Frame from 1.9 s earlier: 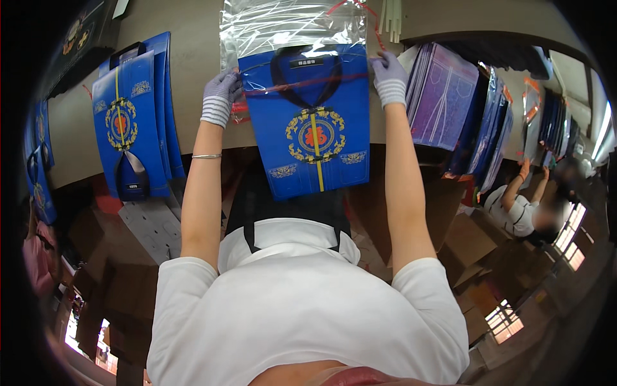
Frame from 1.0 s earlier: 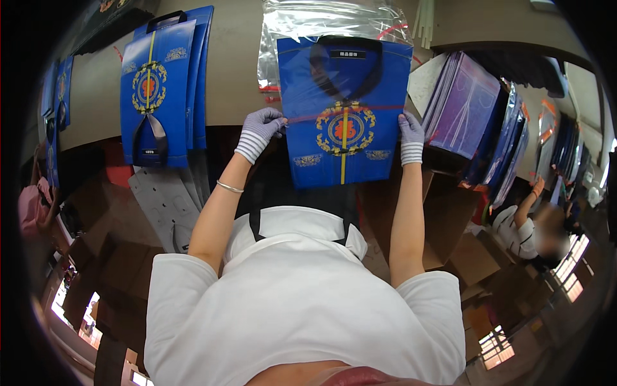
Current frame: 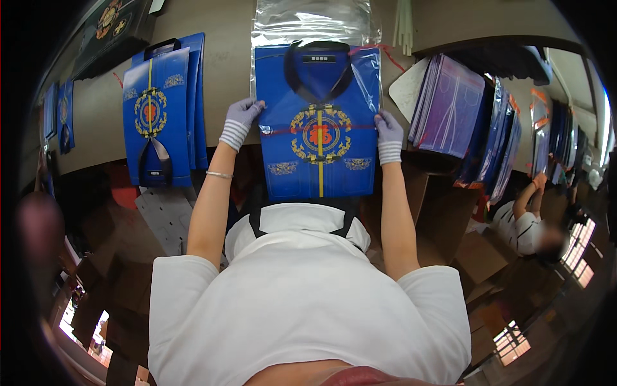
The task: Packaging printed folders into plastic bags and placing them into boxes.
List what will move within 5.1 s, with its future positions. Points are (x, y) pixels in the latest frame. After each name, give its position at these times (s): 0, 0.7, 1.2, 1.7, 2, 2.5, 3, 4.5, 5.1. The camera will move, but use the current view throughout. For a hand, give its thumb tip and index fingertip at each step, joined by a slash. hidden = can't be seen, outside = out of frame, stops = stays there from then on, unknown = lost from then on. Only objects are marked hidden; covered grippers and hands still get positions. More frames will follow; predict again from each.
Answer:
blue printed shirt-shaped folder: (319, 124) (349, 93) (333, 62) (333, 62) (333, 62) (333, 62) (333, 62) (313, 81) (529, 191)
clear plastic bag with orange header: (316, 60) (346, 90) (323, 63) (336, 54) (328, 59) (340, 79) (327, 98) (314, 77) (531, 185)
purple trouser-print sheet: (453, 108) (453, 108) (453, 108) (449, 122) (451, 181) (339, 85) (318, 76) (308, 61) (524, 174)
left hand: (262, 103)/(263, 104) (298, 182)/(300, 174) (292, 161)/(297, 159) (329, 108)/(328, 101) (326, 98)/(325, 99) (328, 133)/(333, 128) (255, 181)/(263, 180) (222, 111)/(243, 101) (219, 108)/(238, 99)
right hand: (377, 114)/(378, 110) (392, 158)/(403, 144) (358, 151)/(356, 150) (434, 168)/(425, 168) (423, 224)/(419, 221) (346, 137)/(339, 133) (331, 167)/(331, 161) (366, 105)/(365, 105) (541, 244)/(550, 239)

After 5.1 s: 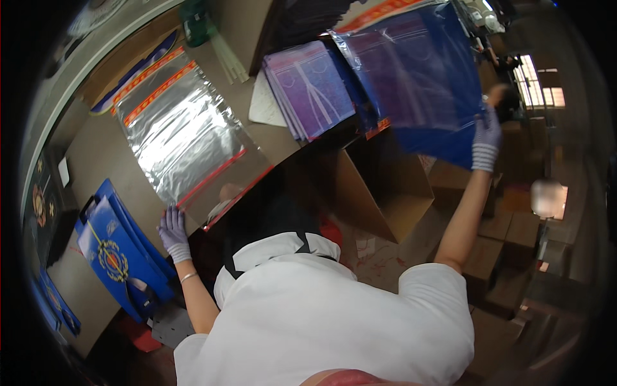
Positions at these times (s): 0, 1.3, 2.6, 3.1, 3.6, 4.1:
blue printed shirt-shaped folder: (416, 85) (367, 69) (366, 76) stops
clear plastic bag with orange header: (415, 79) (365, 68) (364, 74) stops
blue printed shirt-shaped folder: (116, 261) (116, 261) (116, 265) (100, 240) (229, 117) (292, 118)
clear plastic bag with orange header: (183, 135) (183, 135) (183, 135) (183, 135) (176, 148) (190, 142)
left hand: (156, 226)/(164, 210) (345, 96)/(321, 91) (149, 245)/(138, 254) (124, 239)/(111, 232) (217, 197)/(213, 189) (220, 173)/(215, 165)
right hand: (470, 111)/(474, 99) (381, 72)/(386, 71) (416, 92)/(417, 97) (245, 141)/(234, 154) (307, 146)/(310, 136) (349, 159)/(353, 152)

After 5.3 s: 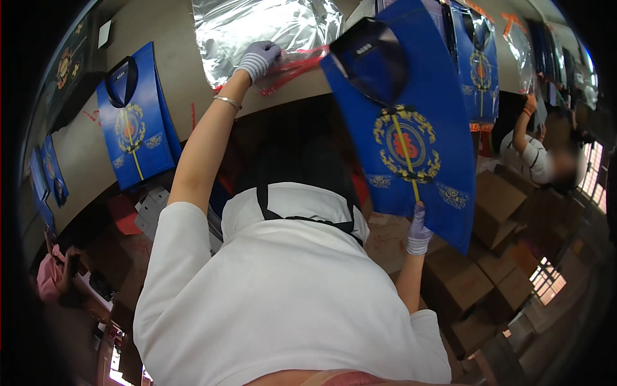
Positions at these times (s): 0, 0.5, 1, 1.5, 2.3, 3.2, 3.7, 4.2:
blue printed shirt-shaped folder: (407, 135) (364, 105) (320, 126) (310, 128) (316, 87) (318, 76) (299, 87) (298, 90)
clear plastic bag with orange header: (265, 34) (252, 30) (261, 25) (251, 30) (224, 32) (217, 32) (262, 19) (266, 23)
left hand: (278, 49)/(278, 53) (230, 21)/(227, 18) (239, 65)/(237, 60) (208, 68)/(203, 65) (206, 89)/(198, 80) (207, 77)/(203, 75) (230, 54)/(228, 56) (227, 58)/(226, 60)
right hand: (418, 201)/(421, 195) (396, 169)/(403, 160) (390, 145)/(386, 137) (377, 139)/(373, 128) (370, 120)/(371, 107) (367, 111)/(367, 100) (336, 146)/(333, 148) (334, 11)/(339, 13)

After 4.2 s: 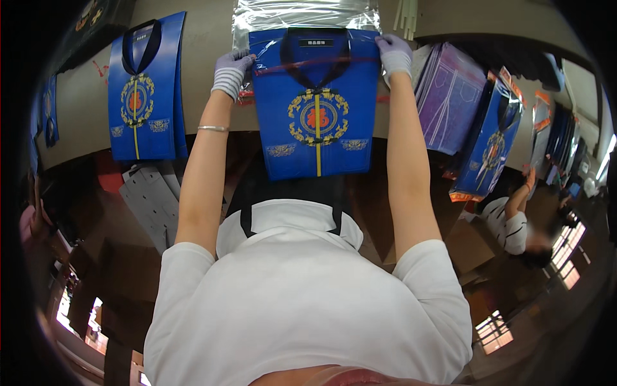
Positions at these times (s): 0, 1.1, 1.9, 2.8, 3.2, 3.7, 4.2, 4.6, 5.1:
blue printed shirt-shaped folder: (316, 108) (328, 47) (312, 67) (312, 67) (312, 67) (312, 67) (312, 67) (288, 54) (354, 69)
clear plastic bag with orange header: (308, 29) (363, 160) (370, 85) (329, 128) (295, 98) (284, 98) (272, 91) (265, 68) (405, 116)
purple trouser-print sheet: (450, 101) (450, 101) (422, 172) (324, 68) (312, 65) (312, 65) (312, 65) (294, 53) (325, 70)
left hand: (256, 54)/(256, 55) (288, 188)/(291, 187) (327, 95)/(326, 95) (323, 126)/(325, 120) (269, 111)/(275, 110) (257, 133)/(263, 133) (240, 132)/(255, 138) (202, 111)/(222, 96) (201, 107)/(216, 95)
right hand: (380, 41)/(385, 43) (312, 145)/(310, 126) (397, 214)/(393, 214) (320, 146)/(316, 144) (347, 195)/(348, 189) (266, 149)/(267, 140) (397, 212)/(400, 205) (334, 109)/(327, 108) (374, 94)/(386, 85)

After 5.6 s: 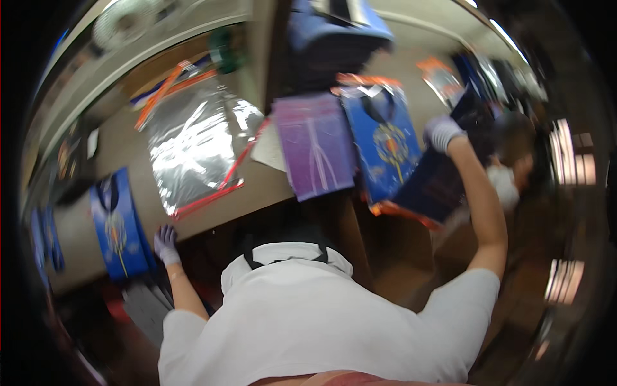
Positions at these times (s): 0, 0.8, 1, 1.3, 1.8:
blue printed shirt-shaped folder: (448, 164) (347, 145) (347, 145) (347, 145) hidden
clear plastic bag with orange header: (448, 166) (361, 137) stops
purple trouser-print sheet: (443, 179) (320, 141) (320, 141) (320, 141) hidden
blue printed shirt-shaped folder: (118, 227) (115, 217) (100, 199) (199, 150) (314, 203)
left hand: (158, 229)/(163, 222) (137, 224)/(126, 213) (123, 203)/(112, 178) (165, 188)/(165, 168) (223, 163)/(223, 162)
right hand: (434, 139)/(432, 138) (252, 195)/(247, 189) (182, 252)/(173, 210) (239, 193)/(241, 184) (325, 263)/(336, 257)

